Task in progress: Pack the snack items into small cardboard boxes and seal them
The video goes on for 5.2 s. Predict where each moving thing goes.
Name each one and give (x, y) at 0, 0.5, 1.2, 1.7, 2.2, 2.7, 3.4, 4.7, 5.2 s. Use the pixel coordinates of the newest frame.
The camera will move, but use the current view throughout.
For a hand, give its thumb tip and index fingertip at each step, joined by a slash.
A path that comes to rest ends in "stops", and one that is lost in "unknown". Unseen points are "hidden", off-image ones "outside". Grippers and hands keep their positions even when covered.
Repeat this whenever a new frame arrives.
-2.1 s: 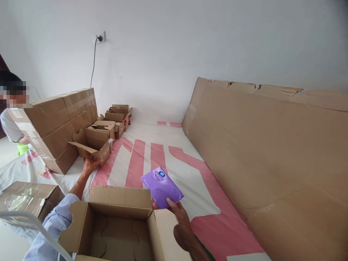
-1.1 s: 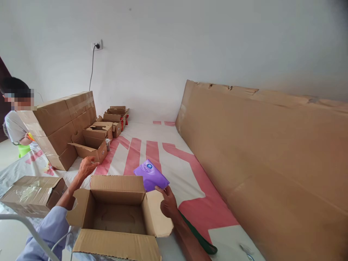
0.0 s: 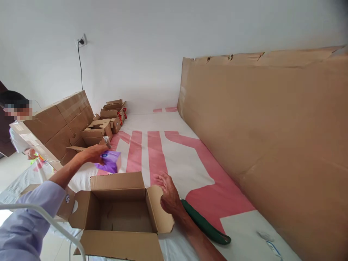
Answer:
purple snack packet: (109, 162) (101, 160) (93, 159) (84, 161) (84, 161) (84, 161) (84, 161) hidden hidden
open cardboard box with notched flaps: (121, 215) (121, 215) (121, 215) (121, 215) (121, 215) (121, 215) (89, 184) hidden (78, 172)
left hand: (102, 165)/(108, 156) (93, 174)/(94, 167) (86, 167)/(86, 157) (86, 170)/(87, 162) (63, 194)/(67, 188) (80, 193)/(83, 178) (73, 166)/(75, 165) unknown
right hand: (155, 184)/(157, 173) (155, 185)/(159, 175) (156, 186)/(158, 176) (155, 186)/(157, 175) (156, 188)/(158, 177) (158, 193)/(157, 180) (152, 183)/(157, 175) unknown

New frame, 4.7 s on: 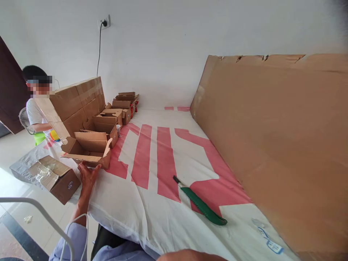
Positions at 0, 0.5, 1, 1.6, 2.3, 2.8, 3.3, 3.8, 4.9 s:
open cardboard box with notched flaps: hidden (91, 150) (91, 153) (83, 158) stops
small taped cardboard box: (56, 178) (56, 178) (56, 178) (56, 178) (110, 198) (141, 198) (139, 193) stops

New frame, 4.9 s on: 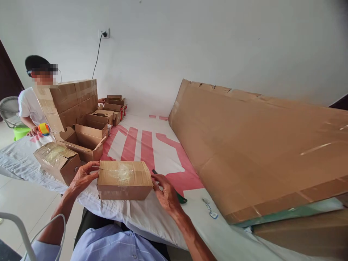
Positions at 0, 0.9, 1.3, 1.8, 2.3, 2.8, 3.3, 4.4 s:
green utility knife: (177, 194) (149, 168) (132, 170) (129, 168) (122, 162) (154, 164) (173, 162) (173, 189)
left hand: (102, 172)/(102, 167) (106, 174)/(108, 168) (104, 179)/(111, 168) (106, 178)/(111, 168) (105, 173)/(109, 166) (104, 172)/(108, 167) (106, 175)/(110, 158) (102, 190)/(104, 157)
right hand: (152, 179)/(149, 178) (152, 170)/(151, 174) (136, 170)/(135, 174) (132, 168)/(134, 174) (126, 161)/(135, 168) (157, 165)/(167, 173) (175, 163)/(174, 168) (137, 187)/(141, 166)

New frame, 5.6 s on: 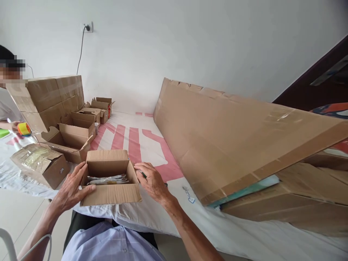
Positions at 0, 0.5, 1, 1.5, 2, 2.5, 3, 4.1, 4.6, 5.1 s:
white Super Meal snack pouch: (108, 180) (106, 180) (111, 166) (111, 154) (103, 161) (105, 160) (110, 169) (105, 149) (106, 142) (108, 138)
left hand: (91, 183)/(90, 164) (97, 193)/(89, 163) (97, 192)/(89, 163) (88, 165)/(84, 156) (85, 171)/(89, 144) (87, 175)/(91, 142) (94, 160)/(100, 152) (96, 163)/(97, 155) (97, 156)/(97, 148) (100, 151)/(99, 145)
right hand: (138, 170)/(131, 169) (117, 180)/(116, 182) (123, 155)/(128, 163) (130, 144)/(129, 153) (121, 170)/(111, 171) (122, 162)/(126, 147) (108, 146)/(107, 141) (117, 154)/(115, 150) (119, 147)/(116, 145) (121, 142)/(117, 143)

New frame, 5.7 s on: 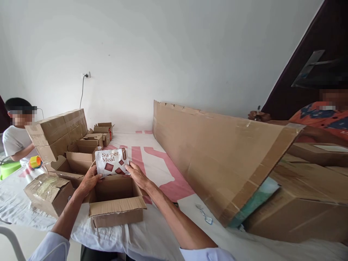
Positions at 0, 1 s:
white Super Meal snack pouch: (112, 162) (133, 151)
left hand: (105, 175)/(104, 169) (94, 176)/(94, 174)
right hand: (123, 165)/(121, 165) (138, 159)/(136, 158)

